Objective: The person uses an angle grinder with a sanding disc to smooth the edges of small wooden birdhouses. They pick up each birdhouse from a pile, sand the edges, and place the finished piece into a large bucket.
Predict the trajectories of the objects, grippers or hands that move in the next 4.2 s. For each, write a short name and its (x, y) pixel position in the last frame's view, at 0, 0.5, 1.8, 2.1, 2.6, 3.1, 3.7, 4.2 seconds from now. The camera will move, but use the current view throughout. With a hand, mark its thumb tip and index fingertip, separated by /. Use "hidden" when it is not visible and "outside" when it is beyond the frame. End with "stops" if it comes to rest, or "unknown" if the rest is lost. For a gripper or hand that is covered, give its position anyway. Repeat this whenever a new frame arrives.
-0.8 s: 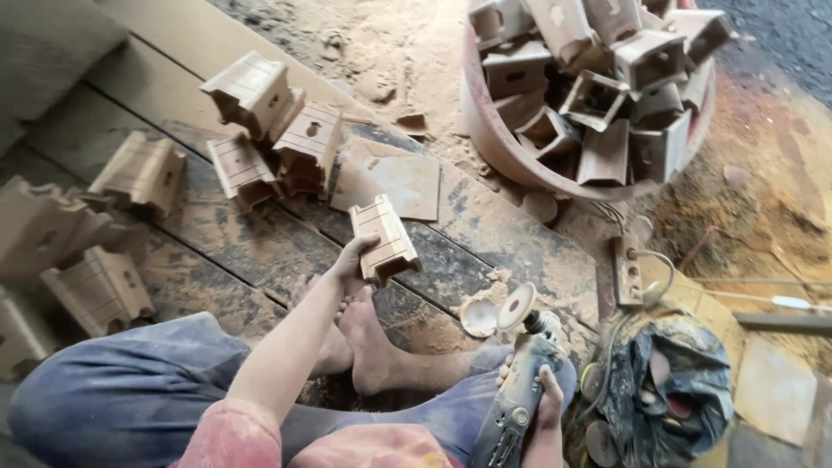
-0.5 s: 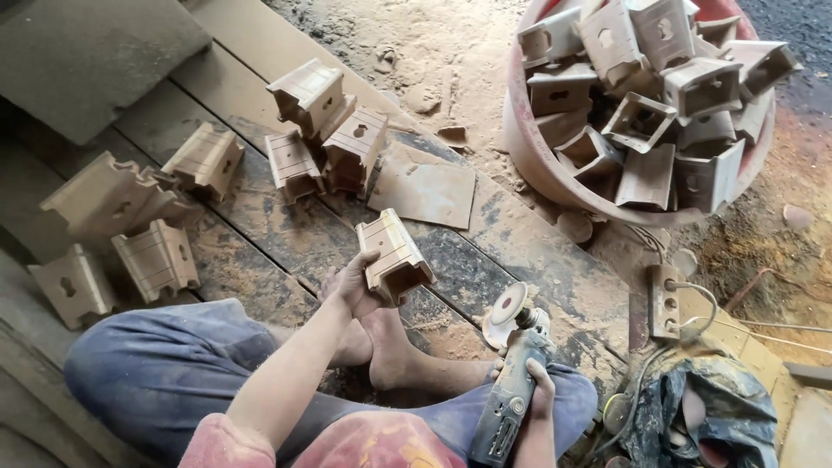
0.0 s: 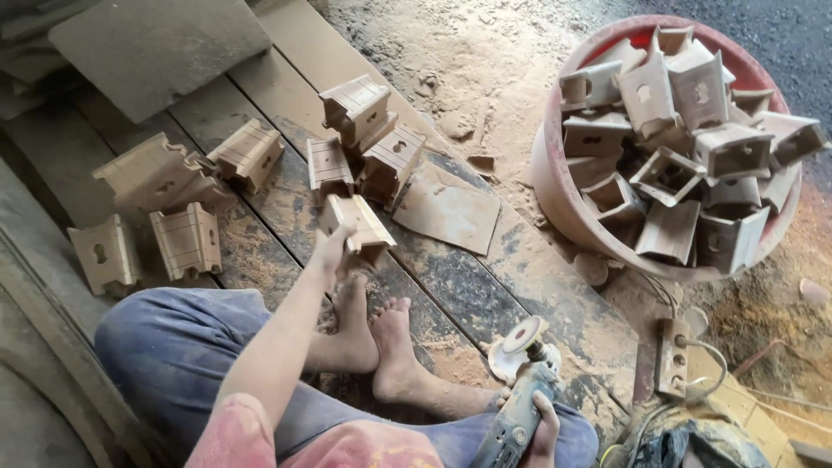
angle grinder with sanding disc: (524, 400) (517, 344) (535, 370) (530, 381) (559, 386) (557, 386) (558, 394) (554, 388)
small grooved wooden birdhouse: (358, 229) (326, 141) (328, 142) (328, 142) (328, 142) (326, 139) (490, 196) (474, 206)
small grooved wooden birdhouse: (247, 155) (247, 155) (275, 178) (430, 267) (462, 289) (448, 285) stops
left hand: (356, 229)/(339, 225) (349, 152)/(319, 126) (281, 202)/(280, 151) (440, 288)/(444, 268) (460, 297)/(478, 272) (330, 146)/(302, 136) (484, 214)/(509, 180) (463, 231)/(498, 192)
right hand: (537, 395)/(513, 388) (402, 305)/(393, 307) (520, 372)/(551, 364) (518, 377)/(558, 364) (539, 388)/(581, 384) (536, 385)/(582, 378) (542, 389)/(580, 382) (538, 385)/(573, 380)

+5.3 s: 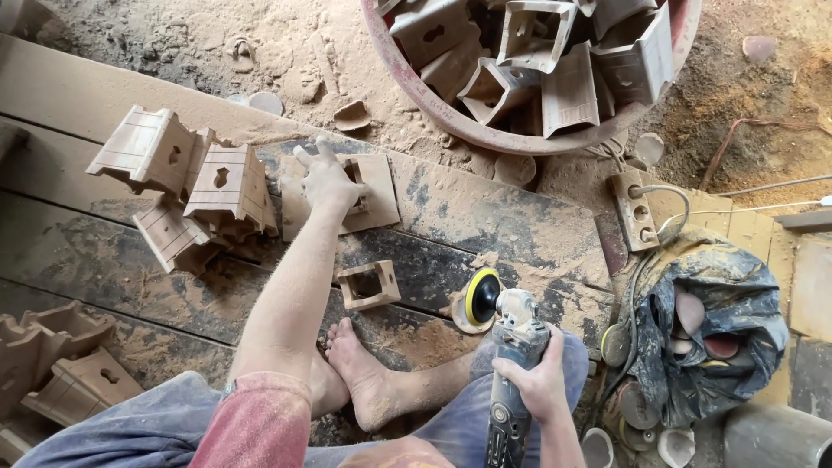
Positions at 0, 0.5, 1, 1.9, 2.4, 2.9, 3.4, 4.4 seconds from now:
angle grinder with sanding disc: (516, 360) (531, 343) (498, 303) (507, 374) (451, 374) (439, 360) (449, 353) (413, 373)
small grooved wooden birdhouse: (345, 186) (338, 199) (107, 251) (154, 224) stops
small grooved wooden birdhouse: (369, 285) (369, 285) (369, 285) (376, 282) (348, 308) (352, 308) (359, 314) (350, 315)
left hand: (371, 189)/(320, 143) (356, 204)/(318, 165) (108, 271)/(105, 281) (379, 315)/(357, 274) (332, 343)/(326, 289) (353, 334)/(324, 290) (356, 345)/(324, 291) (351, 341)/(321, 296)
right hand: (497, 364)/(534, 330) (509, 358)/(546, 321) (338, 345)/(330, 336) (487, 378)/(526, 334) (428, 381)/(457, 319) (419, 379)/(447, 320) (433, 378)/(457, 322) (392, 388)/(423, 331)

